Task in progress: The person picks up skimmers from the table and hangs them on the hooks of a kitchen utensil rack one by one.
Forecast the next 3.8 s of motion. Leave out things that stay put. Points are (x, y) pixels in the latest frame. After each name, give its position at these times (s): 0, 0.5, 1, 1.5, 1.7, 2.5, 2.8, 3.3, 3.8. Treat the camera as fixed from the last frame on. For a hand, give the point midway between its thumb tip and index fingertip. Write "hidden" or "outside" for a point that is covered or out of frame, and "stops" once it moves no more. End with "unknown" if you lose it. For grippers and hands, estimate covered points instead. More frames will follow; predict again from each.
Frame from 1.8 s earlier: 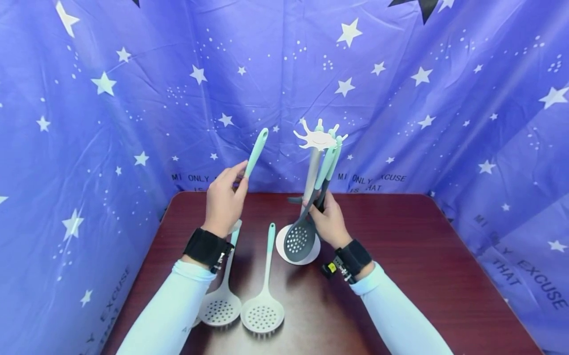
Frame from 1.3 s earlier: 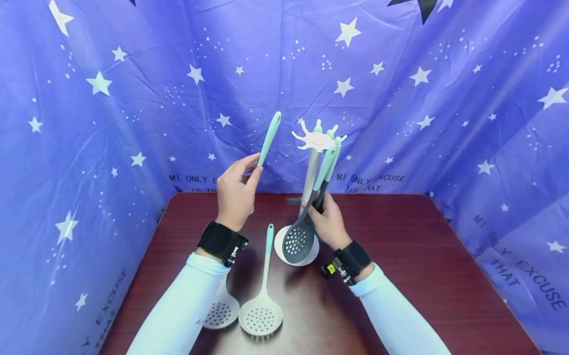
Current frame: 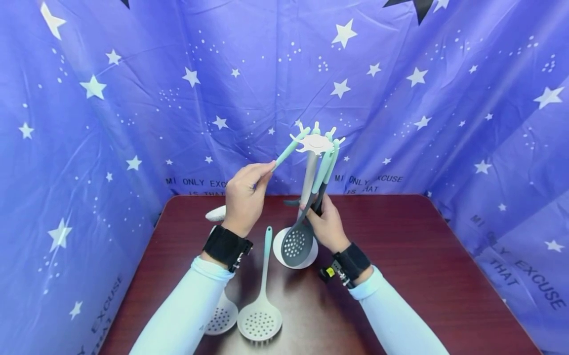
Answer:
white skimmer with mint handle: (269, 173) (293, 192) stops
white skimmer with mint handle: (196, 281) (196, 281) (196, 281) (196, 281) (196, 281) (197, 279) (197, 278) (195, 271) (189, 253)
left hand: (278, 167) (267, 168) (246, 187) (220, 208) (211, 220) (211, 246) (212, 247) (209, 239) (201, 212)

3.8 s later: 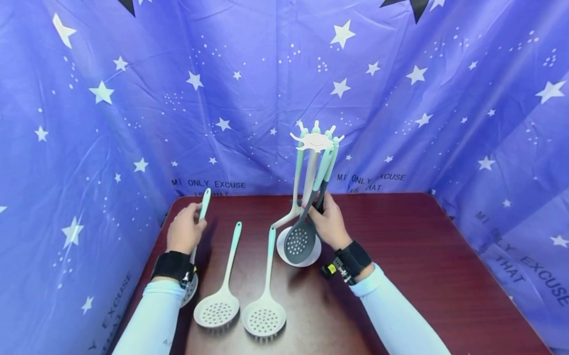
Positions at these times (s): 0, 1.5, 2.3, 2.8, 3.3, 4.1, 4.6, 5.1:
white skimmer with mint handle: (194, 250) (256, 193) (273, 190) (276, 191) (278, 197) (283, 203) stops
left hand: (205, 212) (258, 164) (281, 162) (288, 168) (280, 169) (234, 220) (237, 242) (236, 240)

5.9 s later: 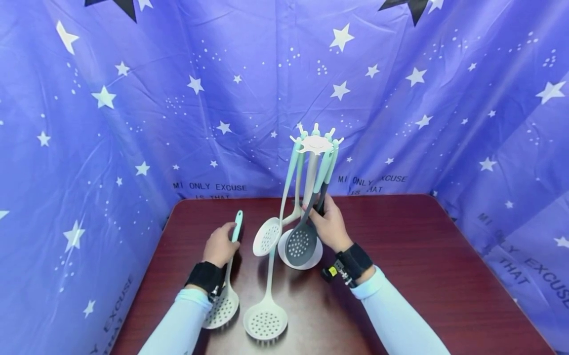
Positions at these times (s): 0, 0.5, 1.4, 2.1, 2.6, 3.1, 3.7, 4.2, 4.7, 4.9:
white skimmer with mint handle: (229, 271) (233, 243) (261, 214) (273, 213) (280, 218) (288, 221) stops
left hand: (240, 233) (241, 199) (272, 188) (286, 189) (292, 191) (289, 193) (245, 183) (230, 194) (231, 211) (245, 224)

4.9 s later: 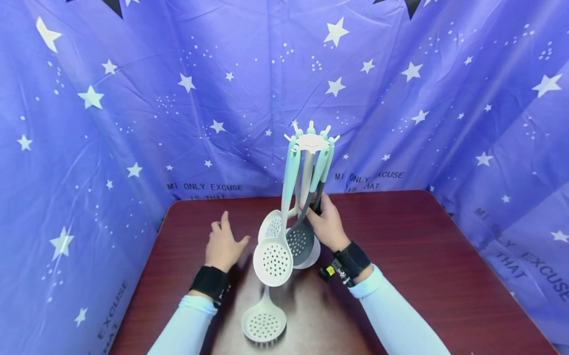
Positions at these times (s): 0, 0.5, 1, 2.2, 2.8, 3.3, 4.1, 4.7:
white skimmer with mint handle: (267, 290) (267, 290) hidden (221, 224) (234, 226) hidden (312, 239) (322, 264)
left hand: (241, 225) (264, 252) unknown

